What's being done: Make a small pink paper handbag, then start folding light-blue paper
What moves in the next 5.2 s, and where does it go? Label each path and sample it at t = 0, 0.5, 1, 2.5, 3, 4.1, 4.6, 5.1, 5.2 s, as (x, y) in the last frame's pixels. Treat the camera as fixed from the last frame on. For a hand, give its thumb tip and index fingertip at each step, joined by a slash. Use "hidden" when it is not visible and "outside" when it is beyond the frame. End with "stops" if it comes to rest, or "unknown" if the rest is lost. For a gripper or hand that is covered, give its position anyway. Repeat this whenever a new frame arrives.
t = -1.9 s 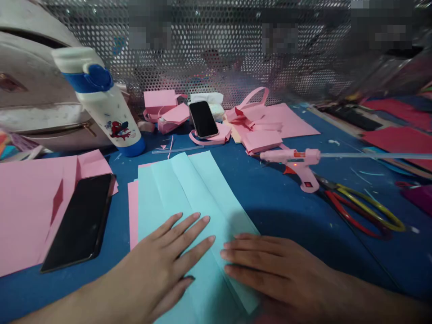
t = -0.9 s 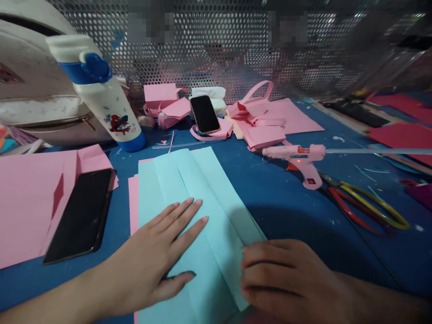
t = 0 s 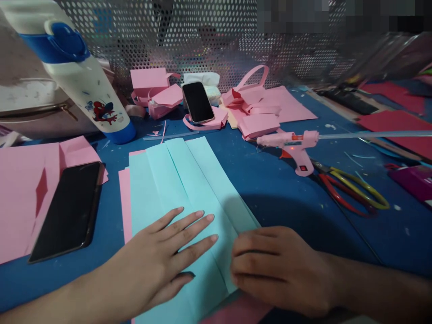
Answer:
left hand: (189, 267)/(218, 242) (197, 302)/(224, 293) (200, 304)/(230, 290) (204, 317)/(229, 277) (193, 306)/(225, 270) (188, 294)/(225, 269) (191, 307)/(236, 295) (193, 314)/(237, 300) (193, 313)/(237, 300)
right hand: (241, 280)/(236, 284) (236, 287)/(236, 284) (237, 291)/(239, 290) (244, 306)/(230, 283) (227, 245)/(211, 206) (268, 261)/(235, 249) (286, 297)/(250, 281) (251, 242)/(224, 226) (244, 227)/(219, 218)

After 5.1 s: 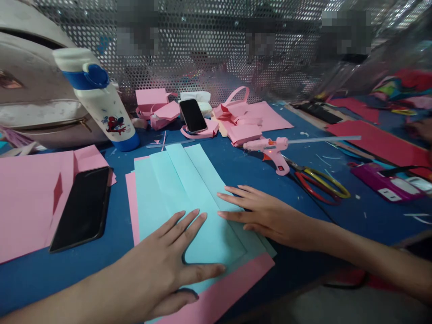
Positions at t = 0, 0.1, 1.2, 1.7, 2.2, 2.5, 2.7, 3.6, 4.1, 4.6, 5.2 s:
left hand: (194, 287)/(229, 269) (194, 287)/(229, 269) (193, 294)/(227, 267) (188, 236)/(203, 210) (184, 215)/(195, 188) (184, 216)/(196, 190) (185, 217)/(197, 192) unknown
right hand: (241, 227)/(218, 216) (235, 216)/(214, 209) (206, 186)/(191, 181) (208, 189)/(192, 176) (211, 188)/(195, 179) (211, 189)/(196, 180) (211, 189)/(195, 180) (216, 189)/(203, 189) (220, 198)/(204, 197) (238, 246)/(216, 225) (238, 256)/(224, 250)

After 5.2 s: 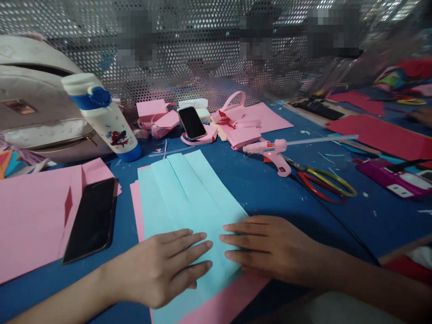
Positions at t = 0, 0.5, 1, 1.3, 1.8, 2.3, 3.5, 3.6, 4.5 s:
left hand: (198, 283)/(210, 262) (200, 292)/(215, 260) (197, 299)/(219, 247) (198, 291)/(222, 248) (197, 277)/(210, 262) (213, 302)/(224, 276) (144, 211)/(138, 234) (137, 208)/(150, 223) (171, 216)/(164, 222)
right hand: (241, 262)/(228, 256) (242, 272)/(226, 266) (238, 272)/(224, 268) (241, 240)/(221, 230) (217, 212)/(205, 210) (198, 187)/(180, 190) (207, 229)/(197, 207) (210, 223)/(201, 204) (208, 194)/(218, 198)

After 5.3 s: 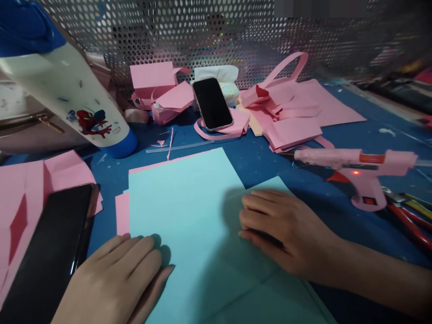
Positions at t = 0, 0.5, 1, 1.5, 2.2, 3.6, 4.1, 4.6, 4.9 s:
folded light-blue paper sheet: (206, 259) (205, 262) (205, 265) (205, 266) (205, 268) (208, 267) (208, 266) (206, 263) (214, 261)
left hand: (164, 268)/(161, 263) (159, 267)/(160, 270) (155, 267)/(153, 281) (153, 274)/(151, 275) (167, 295)/(208, 272) outside/(218, 308) outside/(216, 303) outside/(200, 317) outside
right hand: (240, 227)/(255, 236) (239, 227)/(254, 235) (239, 227)/(252, 234) (239, 227)/(252, 236) (237, 229)/(248, 234) (239, 231)/(246, 233) (242, 238)/(217, 242) (236, 261)/(208, 263) (242, 248)/(206, 261)

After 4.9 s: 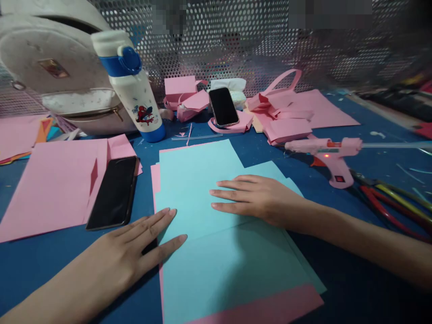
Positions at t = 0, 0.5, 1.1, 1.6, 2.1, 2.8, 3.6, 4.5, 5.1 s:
folded light-blue paper sheet: (219, 203) (223, 205) (225, 202) (225, 201) (224, 201) (233, 211) (225, 202) (222, 216) (205, 238)
left hand: (144, 244)/(185, 238) (129, 256)/(173, 253) (194, 249)/(216, 236) (221, 234)/(243, 226) (229, 227)/(257, 220) (241, 227)/(278, 211) (271, 217)/(307, 203) (258, 204)/(240, 185) (235, 223)/(222, 205)
right hand: (239, 202)/(214, 207) (237, 200)/(213, 206) (241, 197)/(213, 208) (236, 201)/(217, 207) (243, 201)/(229, 213) (358, 210)/(346, 244) (354, 228)/(319, 226) (311, 225)/(325, 225) (310, 232)/(284, 196)

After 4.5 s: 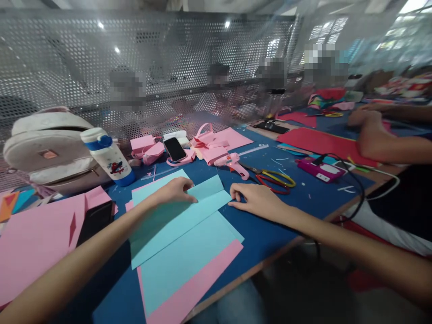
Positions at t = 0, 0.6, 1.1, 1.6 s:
folded light-blue paper sheet: (181, 218) (164, 227) (158, 235) (152, 246)
left hand: (199, 201)/(188, 193) (179, 211)/(173, 205) (178, 220)/(176, 209) (173, 220)/(174, 213)
right hand: (230, 203)/(236, 200) (202, 197)/(202, 189) (208, 201)/(206, 189) (198, 191)/(198, 185)

